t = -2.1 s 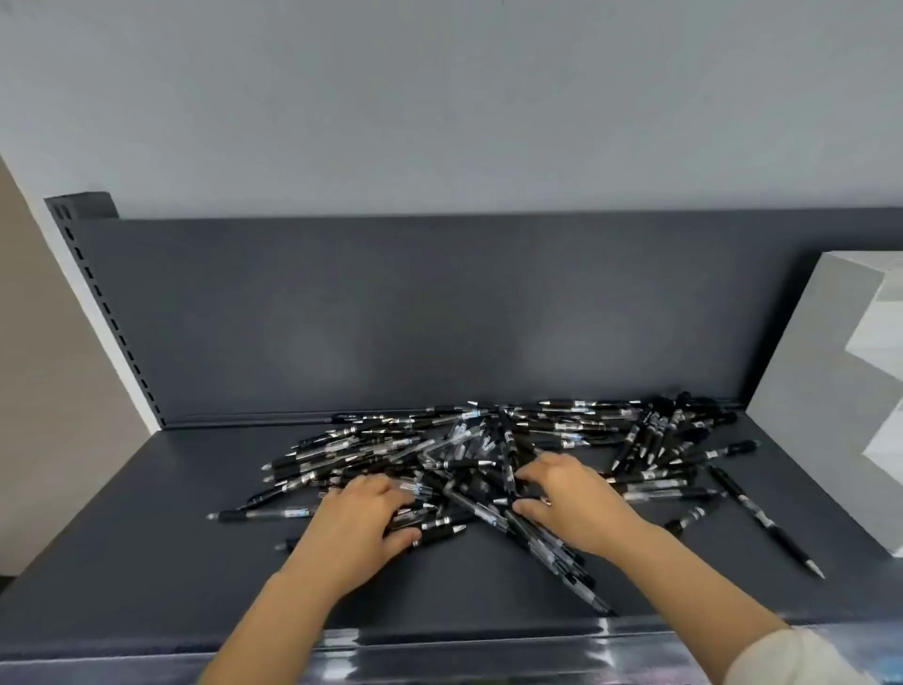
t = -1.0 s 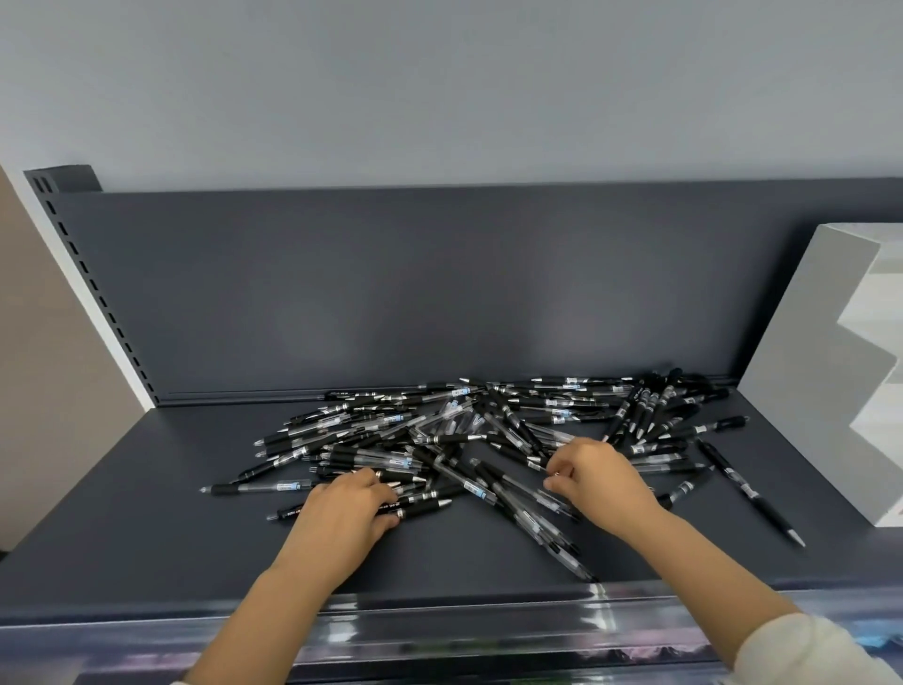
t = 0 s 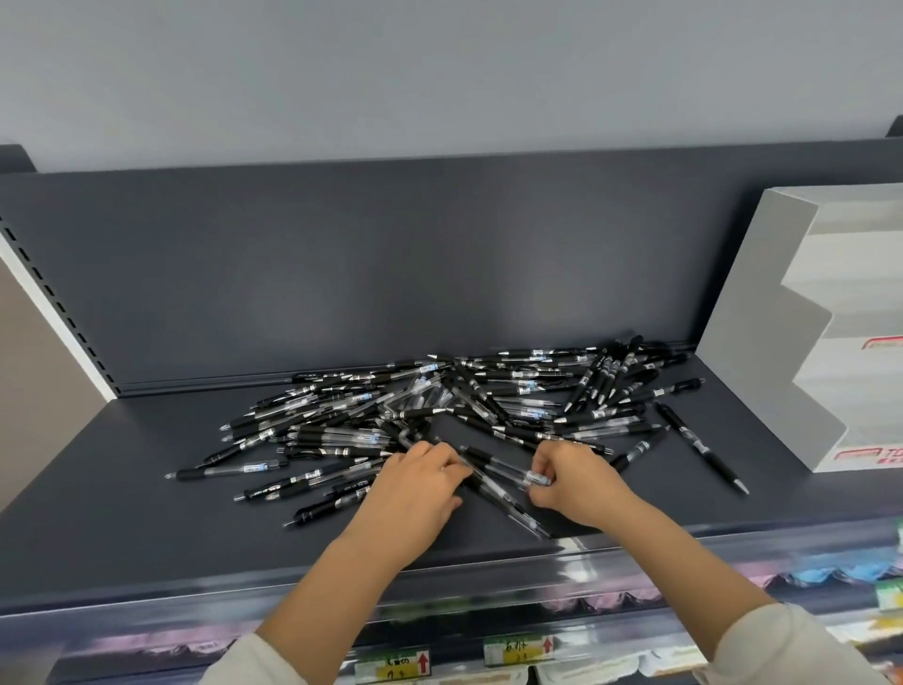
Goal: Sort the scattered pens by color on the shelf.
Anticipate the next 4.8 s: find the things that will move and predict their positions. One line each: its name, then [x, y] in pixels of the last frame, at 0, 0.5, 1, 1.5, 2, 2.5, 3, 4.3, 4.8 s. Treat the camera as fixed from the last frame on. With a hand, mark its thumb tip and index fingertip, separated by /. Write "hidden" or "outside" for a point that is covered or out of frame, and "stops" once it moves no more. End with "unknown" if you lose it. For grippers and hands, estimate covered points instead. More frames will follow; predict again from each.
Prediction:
bunch of clear pens with black grips: [505, 468] [533, 458] [493, 434] [392, 430] [419, 440] [431, 436] [408, 445] [117, 492] [70, 485]
pair of clear pens with black grips: hidden hidden hidden hidden hidden hidden hidden [270, 504] [58, 553]
left hand: [467, 483]/[478, 447] [511, 456]/[519, 418] [482, 452]/[483, 449] [378, 457]/[380, 471] [405, 467]/[407, 483] [425, 466]/[431, 469] [399, 473]/[402, 478] [95, 522]/[109, 525] [28, 527]/[48, 524]
right hand: [529, 487]/[533, 475] [549, 468]/[543, 448] [508, 428]/[504, 402] [498, 485]/[496, 454] [542, 436]/[544, 451] [547, 447]/[547, 453] [562, 436]/[557, 435] [316, 477]/[307, 473] [153, 510]/[121, 515]

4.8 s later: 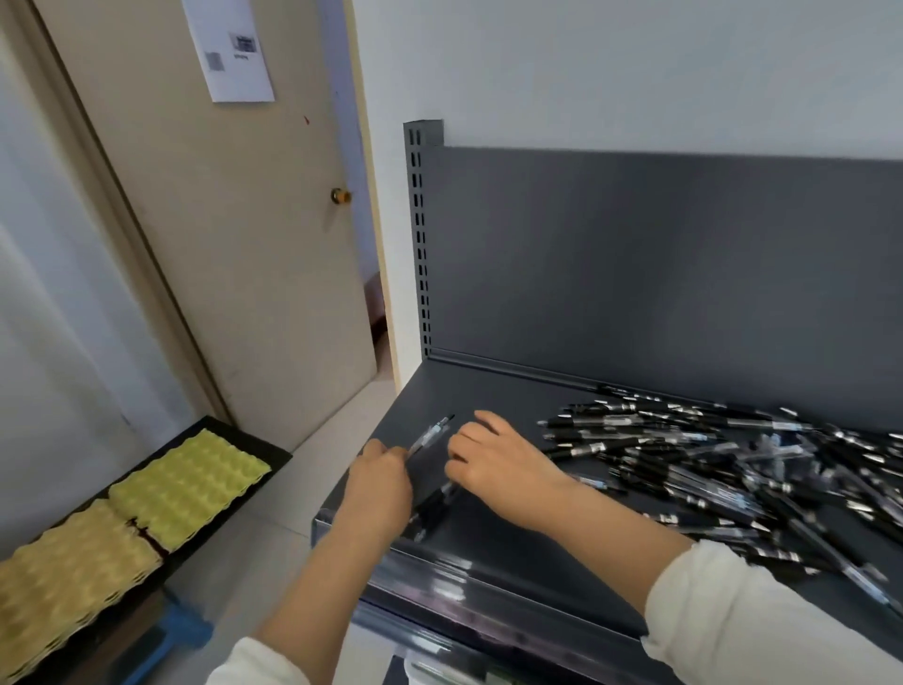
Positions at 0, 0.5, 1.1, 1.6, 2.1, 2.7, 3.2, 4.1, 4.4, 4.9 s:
bunch of clear pens with black grips: [427, 438] [423, 442] [438, 452] [447, 436] [459, 452] stops
pair of clear pens with black grips: [435, 506] [453, 470] [465, 462] [465, 457] [489, 458] stops
clear pen with black grip: [593, 483] [593, 483] [593, 483] [593, 483] [545, 478] [464, 464] [514, 459] stops
black pen with silver tip: hidden hidden hidden hidden hidden hidden [626, 513] [668, 521] [676, 522] [660, 530]
clear pen with black grip: hidden hidden hidden hidden hidden hidden hidden [683, 533] [701, 529] [677, 546]
left hand: [396, 465]/[402, 466] [453, 469]/[422, 433] [447, 501]/[444, 463] [456, 478]/[453, 445] [447, 470]/[441, 441] [429, 456]/[442, 445] [501, 493]/[496, 467] [628, 520]/[624, 493] [651, 521]/[644, 498] [624, 522]/[625, 496]
right hand: [493, 489]/[471, 485] [477, 464]/[470, 435] [458, 484]/[461, 455] [467, 465]/[463, 444] [579, 475]/[563, 468] [502, 448]/[476, 436] [669, 481]/[663, 462] [738, 548]/[739, 508] [821, 551]/[817, 518] [685, 461]/[672, 419]

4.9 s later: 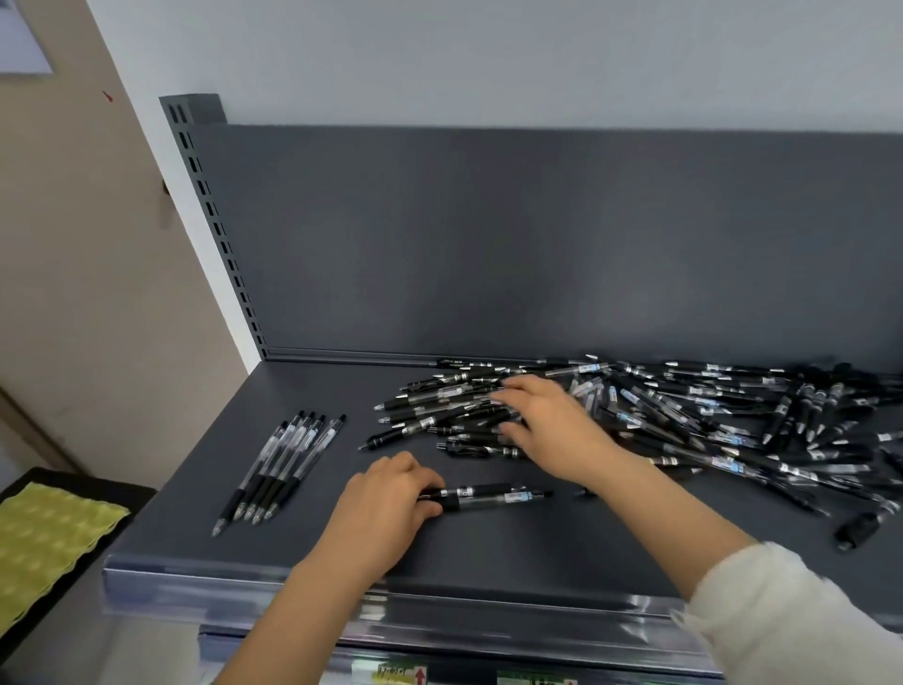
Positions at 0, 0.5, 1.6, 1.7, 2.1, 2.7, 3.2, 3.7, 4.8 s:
black pen with silver tip: [466, 491] [436, 485] [409, 450] [405, 452] [399, 455] [368, 457] [344, 457] [344, 457] [351, 469]
clear pen with black grip: [494, 500] [460, 497] [427, 446] [424, 447] [419, 465] [408, 465] [430, 464] [310, 412] [298, 463]
black pen with silver tip: hidden hidden hidden hidden hidden [494, 418] [489, 416] [483, 414] [444, 472]
left hand: [445, 490]/[449, 465] [411, 488]/[418, 461] [418, 467]/[411, 440] [416, 471]/[407, 439] [397, 480]/[393, 452] [379, 482]/[381, 466] [425, 476]/[410, 466] [300, 441]/[297, 447] [368, 490]/[364, 485]
right hand: [497, 421]/[487, 383] [459, 427]/[440, 397] [514, 411]/[518, 390] [511, 419]/[512, 391] [528, 419]/[521, 379] [420, 473]/[395, 464] [462, 453]/[448, 421] [505, 421]/[501, 409] [490, 471]/[469, 460]

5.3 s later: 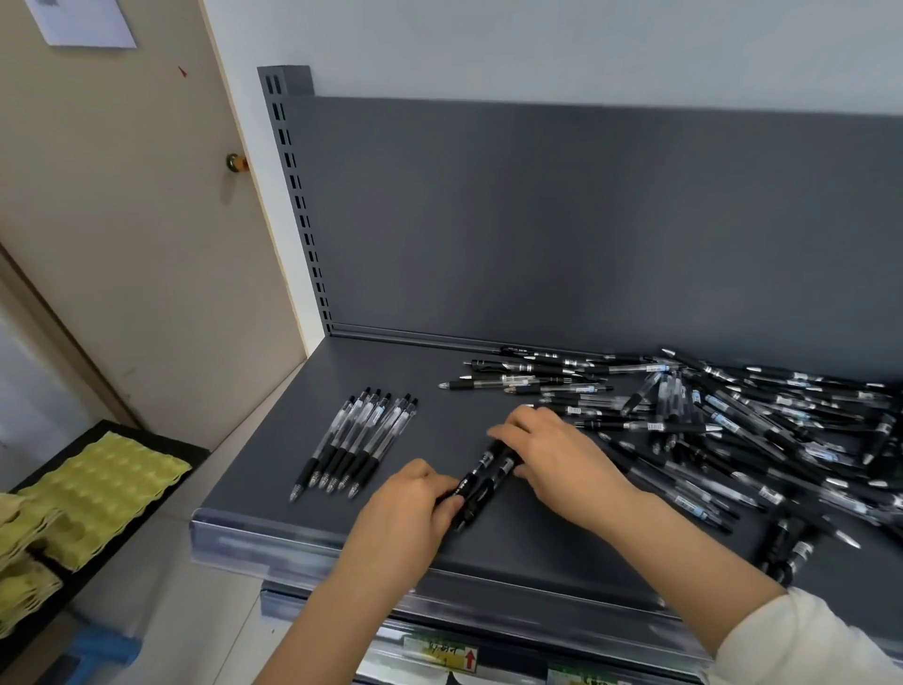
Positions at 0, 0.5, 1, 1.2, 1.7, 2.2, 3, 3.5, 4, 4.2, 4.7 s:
black pen with silver tip: [474, 475] [494, 434] [477, 445] [476, 448] [480, 461] [482, 454] [474, 469] stops
black pen with silver tip: [490, 487] [482, 438] [489, 467] [488, 465] [486, 464] [491, 455] [494, 470] stops
black pen with silver tip: [686, 511] [686, 511] [643, 493] [630, 487] [512, 482] [505, 458] [506, 466] stops
clear pen with black grip: hidden hidden hidden [641, 461] [564, 430] [556, 430] [440, 396] [420, 435] stops
black pen with silver tip: [573, 410] [573, 410] [573, 410] [573, 410] [573, 410] [573, 410] [557, 407] [550, 407] [530, 471] [528, 483] [528, 483]
left hand: [460, 484]/[468, 475] [429, 457]/[421, 423] [497, 468]/[476, 435] [491, 470]/[478, 434] [482, 466]/[484, 439] [510, 481]/[491, 423] [406, 435]/[401, 427] [417, 488]/[403, 467] [432, 468]/[433, 458] [465, 457]/[459, 445] [525, 473]/[505, 433]
right hand: [519, 458]/[484, 422] [486, 453]/[497, 427] [564, 458]/[562, 434] [617, 505]/[639, 485] [499, 455]/[507, 451] [559, 441]/[556, 431] [563, 406]/[563, 390] [567, 403]/[563, 397] [560, 499]/[521, 479] [553, 487]/[531, 464] [676, 486]/[685, 463]

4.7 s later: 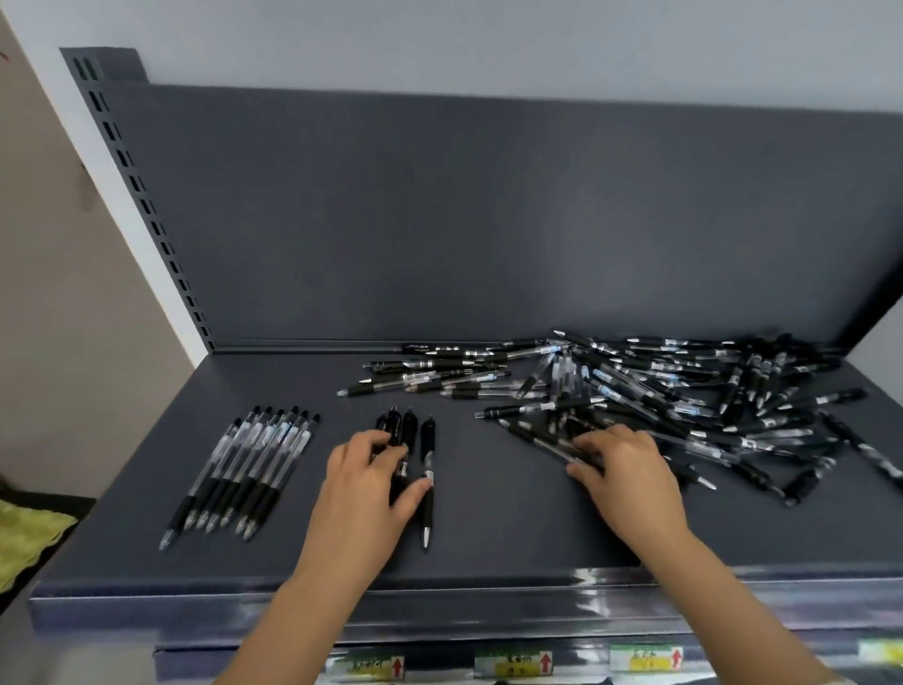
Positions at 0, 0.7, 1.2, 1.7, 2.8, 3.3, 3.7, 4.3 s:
pair of clear pens with black grips: [557, 446] [477, 447] [428, 412] [314, 430] [291, 445] [311, 461] stops
black pen with silver tip: [536, 408] [536, 408] hidden hidden hidden [515, 411] [495, 398] [441, 466]
left hand: [426, 473]/[405, 435] [437, 441]/[419, 400] [411, 443]/[425, 442] [327, 450]/[344, 453] [287, 499]/[275, 481] [288, 492]/[292, 475] [350, 479]/[353, 458] [405, 465]/[376, 438]
right hand: [570, 461]/[577, 438] [504, 451]/[501, 443] [468, 406]/[466, 353] [343, 410]/[348, 376] [476, 406]/[466, 385] [538, 409]/[509, 391] [503, 402]/[495, 382] [452, 425]/[446, 411]

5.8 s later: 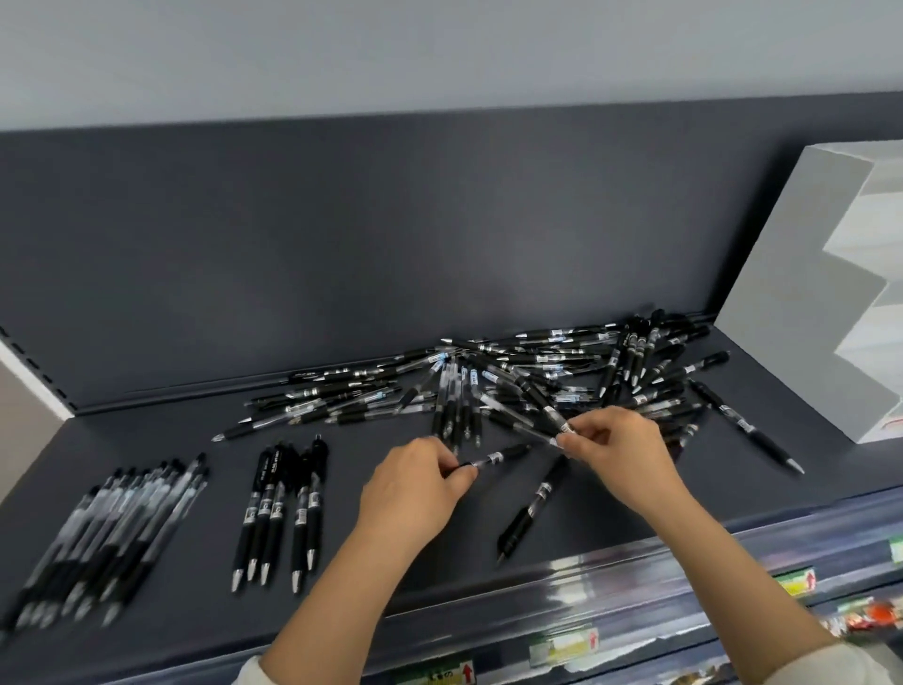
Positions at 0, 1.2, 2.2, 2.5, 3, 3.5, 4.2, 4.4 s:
black pen with silver tip: [487, 460] [303, 498] hidden hidden hidden hidden hidden hidden
black pen with silver tip: [550, 412] [309, 501] hidden hidden hidden hidden hidden hidden
black pen with silver tip: [533, 506] [533, 506] [408, 449] [301, 455] [317, 532] [300, 516] stops
clear pen with black grip: hidden hidden [532, 410] [491, 410] [417, 435] [210, 426] [152, 531] [152, 525]
clear pen with black grip: hidden hidden hidden hidden hidden [354, 414] [337, 408] [309, 372]
left hand: [475, 456]/[459, 461] [305, 441]/[293, 445] [412, 452]/[399, 440] [303, 425]/[312, 429] [340, 434]/[329, 419] [207, 449]/[212, 462] [116, 519]/[108, 516] [126, 502]/[115, 508]
right hand: [557, 435]/[563, 434] [422, 454]/[419, 439] [542, 394]/[553, 372] [503, 376]/[522, 364] [420, 387]/[431, 375] [359, 393]/[355, 387] [360, 399]/[349, 395] [317, 376]/[309, 362]

